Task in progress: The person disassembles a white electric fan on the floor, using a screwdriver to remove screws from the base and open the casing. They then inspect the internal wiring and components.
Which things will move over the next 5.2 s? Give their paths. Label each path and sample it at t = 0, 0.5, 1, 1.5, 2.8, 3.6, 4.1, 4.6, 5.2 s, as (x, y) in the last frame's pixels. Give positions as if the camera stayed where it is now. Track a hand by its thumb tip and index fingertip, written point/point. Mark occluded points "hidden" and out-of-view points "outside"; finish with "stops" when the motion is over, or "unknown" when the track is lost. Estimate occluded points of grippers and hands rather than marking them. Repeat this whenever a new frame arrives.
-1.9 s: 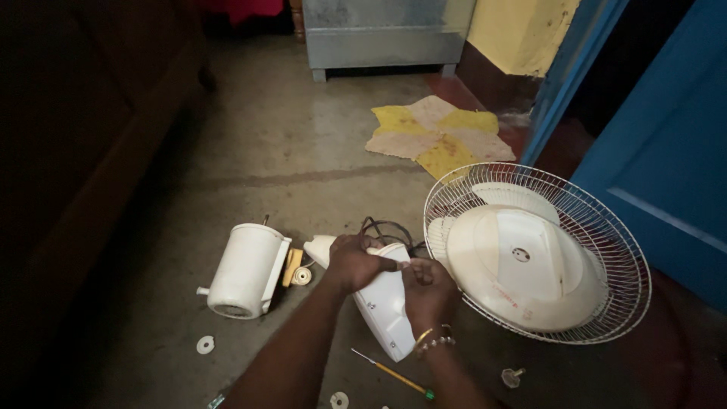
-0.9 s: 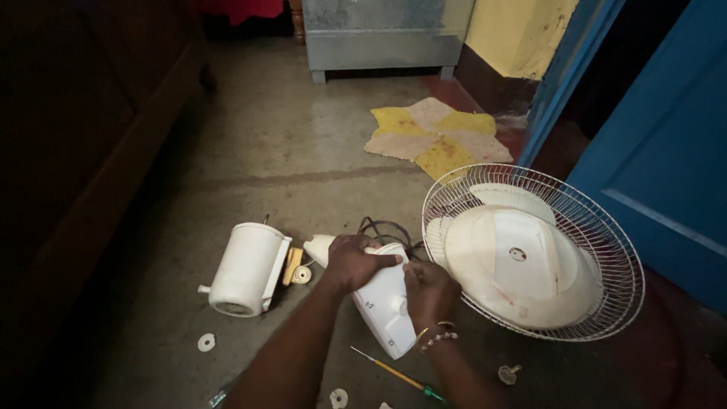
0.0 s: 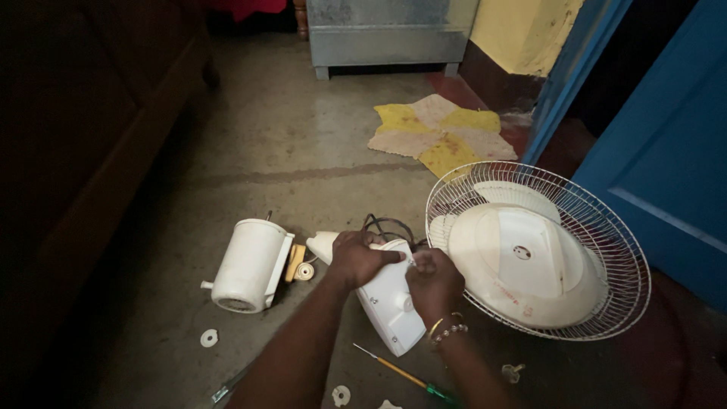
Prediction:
left hand: (402, 259)/(381, 250) (401, 260)/(382, 251) (402, 260)/(381, 249) (403, 259)/(383, 250) (400, 262)/(380, 248) (397, 253)/(374, 250) (397, 247)/(371, 251) stops
right hand: (407, 265)/(416, 260) (410, 265)/(413, 258) (410, 262)/(416, 259) (413, 289)/(413, 286) (448, 292)/(443, 291) (420, 297)/(426, 306) (419, 296)/(423, 301) (431, 305)/(426, 306) (402, 349)/(402, 343)

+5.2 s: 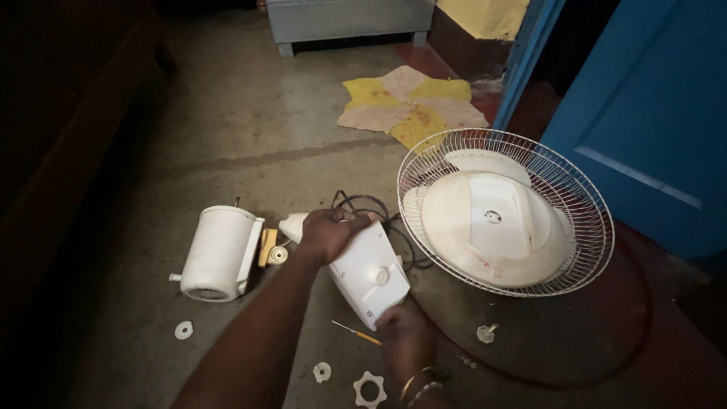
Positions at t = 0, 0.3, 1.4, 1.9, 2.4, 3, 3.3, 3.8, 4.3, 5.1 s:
right hand: (386, 322)/(387, 317) (377, 325)/(372, 319) (529, 301)/(536, 307) (523, 300)/(529, 304) (500, 294)/(505, 296) (467, 328)/(466, 323) (468, 329)/(463, 322) (453, 337)/(451, 327) (379, 355)/(380, 340) (387, 365)/(392, 343)

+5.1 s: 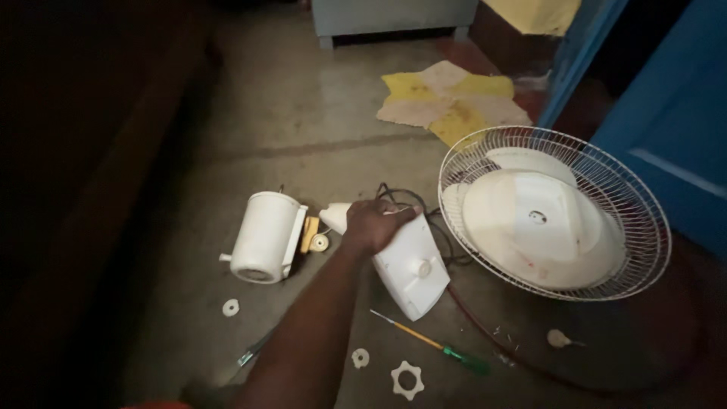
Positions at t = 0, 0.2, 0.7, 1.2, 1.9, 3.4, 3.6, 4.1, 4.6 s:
white base cover plate: (412, 267) (412, 266) (408, 266) (406, 267) (405, 269) (315, 317) (332, 324) (319, 329) (319, 329)
small paintbrush: (249, 354) (249, 354) hidden hidden hidden hidden hidden (277, 334) (292, 306)
left hand: (416, 216)/(394, 219) (417, 213)/(389, 212) (398, 197)/(395, 216) (392, 213)/(399, 216) (386, 218)/(392, 216) (296, 308)/(295, 309) (314, 312)/(309, 313) (263, 341)/(262, 334) (300, 309)/(301, 294)
right hand: (416, 359)/(421, 338) (432, 359)/(437, 337) (453, 309)/(463, 286) (413, 282)/(426, 269) (412, 286)/(419, 271) (450, 327)/(442, 320) (436, 312)/(430, 310) (423, 322)/(419, 318) (396, 318)/(393, 307)

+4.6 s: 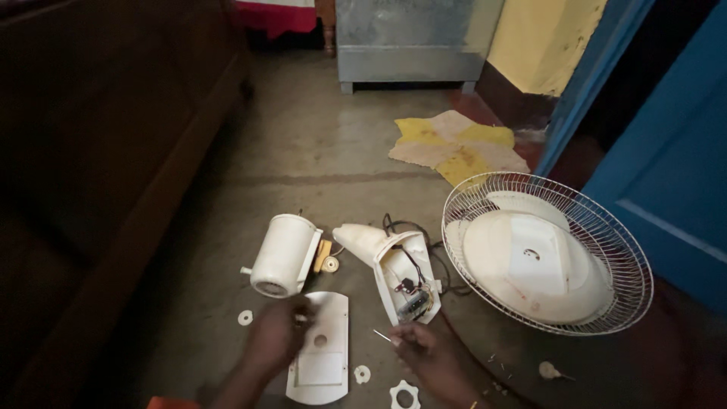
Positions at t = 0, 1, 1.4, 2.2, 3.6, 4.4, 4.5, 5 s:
white fan base housing: (396, 269) (383, 285) (387, 283) (369, 286) (380, 288) (381, 282) stops
small paintbrush: (302, 318) (430, 288) (393, 299) (383, 271) (406, 289) (409, 311) (410, 297) (397, 309)
left hand: (305, 326)/(307, 312) (376, 255)/(370, 245) (389, 232)/(388, 241) (363, 236)/(363, 238) (375, 238)/(375, 237) (373, 229)/(370, 232) (372, 231)/(370, 232) (378, 240)/(375, 234)
right hand: (395, 342)/(393, 332) (449, 284)/(445, 283) (403, 293)/(399, 302) (378, 277)/(380, 288) (398, 288)/(398, 296) (412, 301)/(409, 301) (416, 292)/(410, 292) (402, 304)/(403, 305)

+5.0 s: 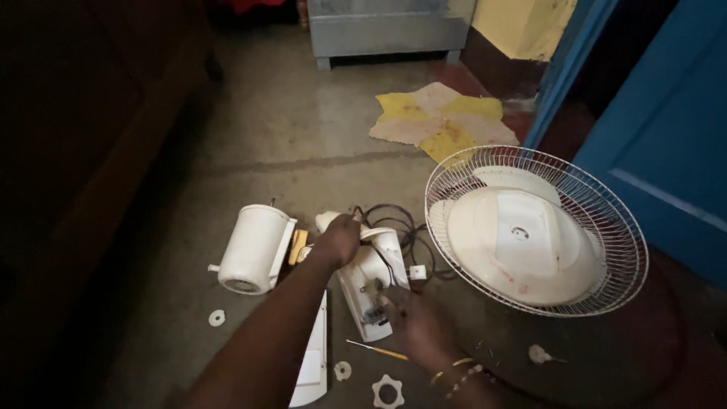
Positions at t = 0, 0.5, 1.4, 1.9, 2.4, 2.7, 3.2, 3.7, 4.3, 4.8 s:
small paintbrush: (382, 299) (393, 291) (405, 276) (394, 295) (390, 292) (397, 286) (397, 300) (422, 304) (429, 303) (389, 303)
left hand: (361, 226)/(359, 220) (356, 214)/(354, 219) (355, 214)/(354, 218) (356, 214)/(357, 220) (358, 220)/(358, 217) (355, 212)/(353, 218) (354, 220)/(357, 218) (347, 214)/(349, 222) stops
right hand: (387, 294)/(389, 294) (400, 296)/(398, 293) (421, 278)/(415, 282) (403, 278)/(399, 286) (397, 290)/(397, 284) (408, 287)/(407, 287) (423, 286)/(415, 288) (427, 297)/(424, 302) (420, 301)/(426, 314) (392, 304)/(388, 307)

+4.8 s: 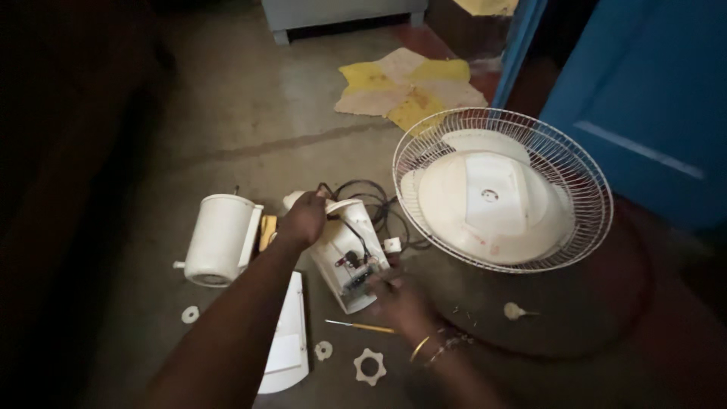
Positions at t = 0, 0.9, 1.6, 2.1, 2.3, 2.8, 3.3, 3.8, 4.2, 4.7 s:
small paintbrush: (373, 278) (363, 276) (352, 255) (366, 277) (355, 271) (370, 278) (369, 257) (383, 278) (385, 283) (398, 254)
right hand: (376, 279)/(372, 283) (358, 277)/(355, 270) (354, 265)/(349, 257) (360, 283)/(359, 282) (359, 285)/(355, 281) (369, 278)/(370, 286) (373, 263)/(372, 260) (392, 263)/(389, 272) (392, 269)/(387, 278) (401, 251)/(397, 255)

